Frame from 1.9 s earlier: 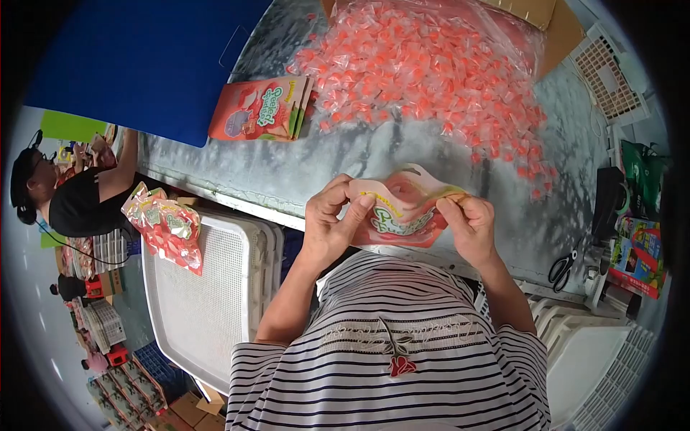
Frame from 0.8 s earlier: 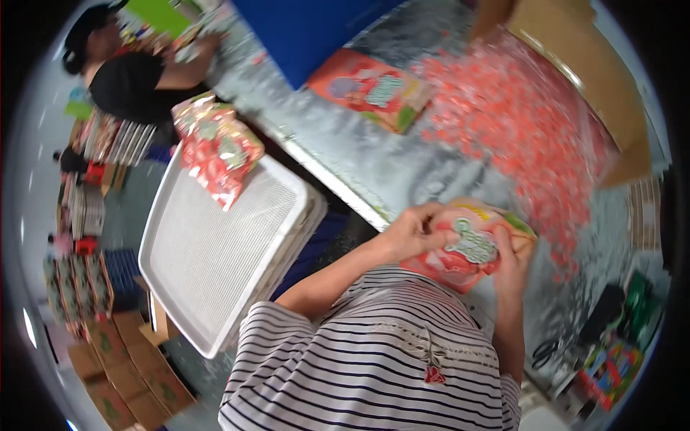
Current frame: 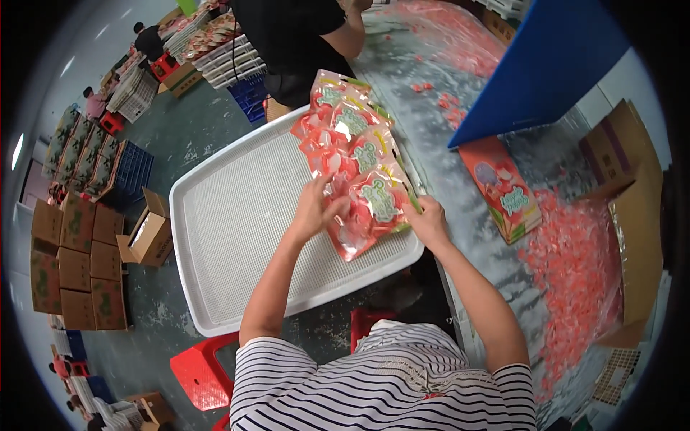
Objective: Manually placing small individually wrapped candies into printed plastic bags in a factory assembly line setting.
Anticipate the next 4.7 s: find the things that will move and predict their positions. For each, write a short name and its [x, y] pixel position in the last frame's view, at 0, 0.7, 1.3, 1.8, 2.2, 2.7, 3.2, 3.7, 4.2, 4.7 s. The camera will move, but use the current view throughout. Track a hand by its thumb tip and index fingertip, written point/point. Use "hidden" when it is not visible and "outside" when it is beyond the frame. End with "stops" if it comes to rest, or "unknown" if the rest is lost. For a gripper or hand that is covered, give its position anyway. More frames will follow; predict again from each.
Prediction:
pink Peeled Fudge pouch: [370, 208] [395, 174] [376, 170] [386, 177] stops
pink Peeled Fudge pouch: [501, 189] [501, 189] [500, 197] [495, 250] [492, 337] [487, 354] [501, 337] [497, 341] [518, 350] [509, 348]
left hand: [342, 201]/[328, 173] [378, 193]/[360, 156] [362, 187]/[345, 164] [408, 219]/[406, 189] [470, 340]/[508, 336] [458, 361]/[473, 356] [467, 358]/[484, 360] [481, 377]/[485, 378] [500, 358]/[501, 357] [495, 350]/[499, 348]
right hand: [403, 206]/[409, 205] [442, 182]/[446, 179] [514, 218]/[518, 231] [515, 263]/[506, 266] [481, 342]/[484, 354] [480, 358]/[472, 359] [493, 346]/[491, 341] [484, 342]/[485, 337] [537, 381]/[548, 382] [514, 360]/[527, 356]

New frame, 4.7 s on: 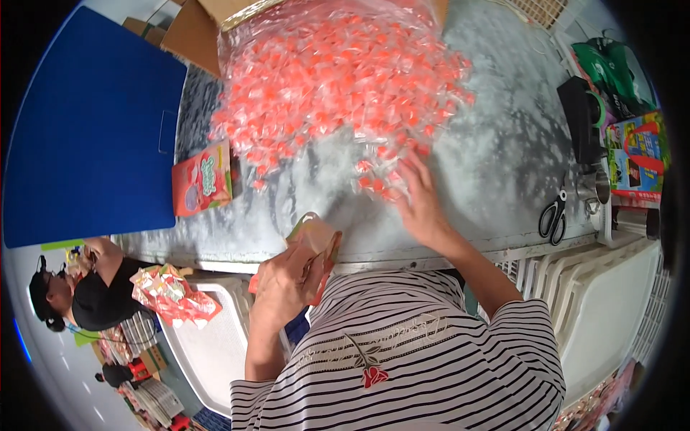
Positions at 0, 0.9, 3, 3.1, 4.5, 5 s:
pink Peeled Fudge pouch: [308, 250] [294, 258] [302, 251] [305, 252] [294, 245] [302, 254]
small bunch of wrapped red candies: hidden hidden [403, 224] [403, 224] [408, 224] [325, 215]
left hand: [318, 259]/[313, 256] [302, 268]/[294, 244] [322, 264]/[315, 262] [325, 263]/[318, 262] [318, 264]/[311, 258] [335, 273]/[329, 268]
right hand: [394, 189]/[401, 162] [391, 199]/[378, 187] [388, 189]/[391, 186] [386, 184]/[388, 180] [403, 225]/[405, 217] [324, 208]/[325, 206]

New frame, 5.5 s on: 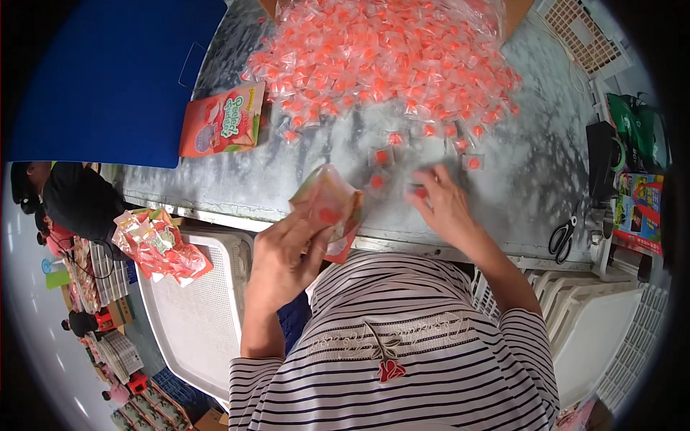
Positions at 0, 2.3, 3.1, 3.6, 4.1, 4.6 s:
pink Peeled Fudge pouch: [329, 209] [330, 207] [356, 204] [387, 215] [410, 240] [356, 199]
handful of wrapped red candies: [418, 191] [392, 188] [373, 186] hidden hidden hidden
left hand: [329, 231]/[329, 224] [333, 239]/[332, 231] [383, 228]/[374, 222] [371, 256]/[365, 237] [385, 276]/[390, 264] [344, 225]/[339, 222]
right hand: [416, 188]/[418, 178] [392, 196]/[386, 183] [380, 154]/[369, 161] [415, 126]/[403, 139] [363, 166]/[379, 177] [472, 145]/[484, 125]

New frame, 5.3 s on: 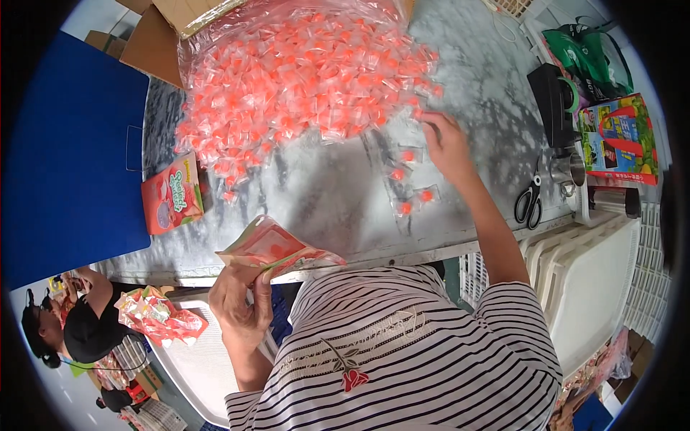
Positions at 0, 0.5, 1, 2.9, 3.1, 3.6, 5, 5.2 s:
pink Peeled Fudge pouch: [272, 249] [268, 248] [268, 249] [279, 242] [285, 253] [278, 255] [263, 279] [273, 272]
handful of wrapped red candies: [410, 184] [410, 184] [410, 184] [404, 150] [274, 190] hidden hidden hidden
left hand: [263, 270]/[259, 269] [260, 268]/[255, 273] [258, 270]/[254, 271] [297, 257]/[287, 257] [310, 259]/[302, 256] [307, 260]/[298, 254] [276, 266]/[287, 247] [256, 254]/[277, 243]
right hand: [427, 125]/[426, 116] [432, 133]/[435, 123] [449, 154]/[447, 146] [400, 130]/[389, 128] [271, 190]/[255, 181] [307, 235]/[292, 226] [330, 258]/[312, 236] [332, 228]/[329, 169]

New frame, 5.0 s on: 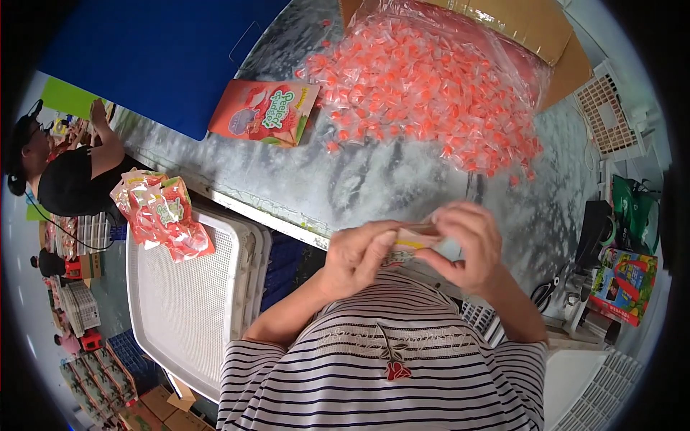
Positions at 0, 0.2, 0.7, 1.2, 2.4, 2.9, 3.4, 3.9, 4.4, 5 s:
pink Peeled Fudge pouch: [401, 241] [398, 240] [398, 232] [398, 231] [206, 229] [220, 215] [218, 222] [206, 228] stops
pink Peeled Fudge pouch: [264, 111] [264, 111] [264, 111] [264, 111] [264, 111] [264, 111] [278, 115] [314, 179] [378, 257] [385, 252]
left hand: [392, 236]/[404, 225] [368, 215]/[383, 216] [369, 213]/[376, 210] [370, 209]/[376, 205] [217, 251]/[183, 248] [229, 236]/[198, 232] [220, 248]/[194, 246] [283, 247]/[276, 221] [356, 271]/[382, 243] [369, 265]/[391, 241]
right hand: [423, 254]/[436, 228] [437, 231]/[462, 186] [435, 211]/[428, 202] [433, 214]/[424, 208] [214, 205]/[213, 206] [320, 120]/[329, 124] [322, 112]/[331, 123] [350, 179]/[362, 192] [387, 250]/[386, 258] [391, 251]/[389, 262]

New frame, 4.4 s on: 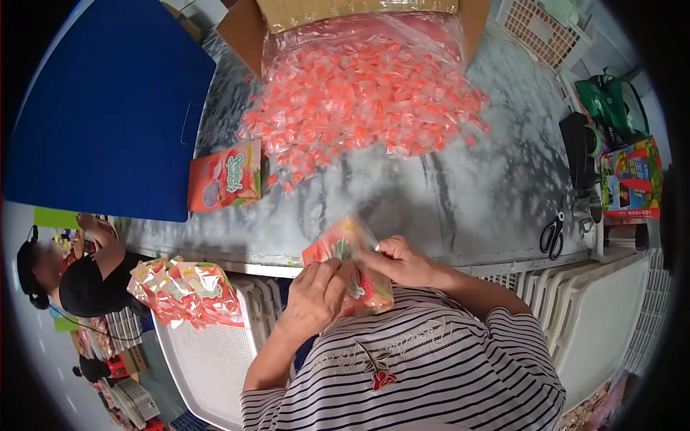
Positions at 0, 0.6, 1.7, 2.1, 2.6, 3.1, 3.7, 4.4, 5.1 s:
cluster of wrapped red candies: hidden hidden hidden [415, 146] [429, 184] [419, 191] [420, 212] [407, 207] [430, 222]
left hand: [341, 288]/[349, 256] [349, 279]/[357, 250] [361, 282]/[360, 268] [351, 273]/[348, 268] [338, 270]/[339, 260] [337, 269]/[339, 260] [337, 268]/[336, 262] stops
right hand: [359, 259]/[365, 267] [364, 259]/[371, 269] [373, 227]/[375, 220] [406, 165]/[408, 133] [467, 166]/[453, 167] [415, 211]/[410, 190] [459, 212]/[455, 195] [406, 204]/[394, 188] [463, 203]/[459, 184]

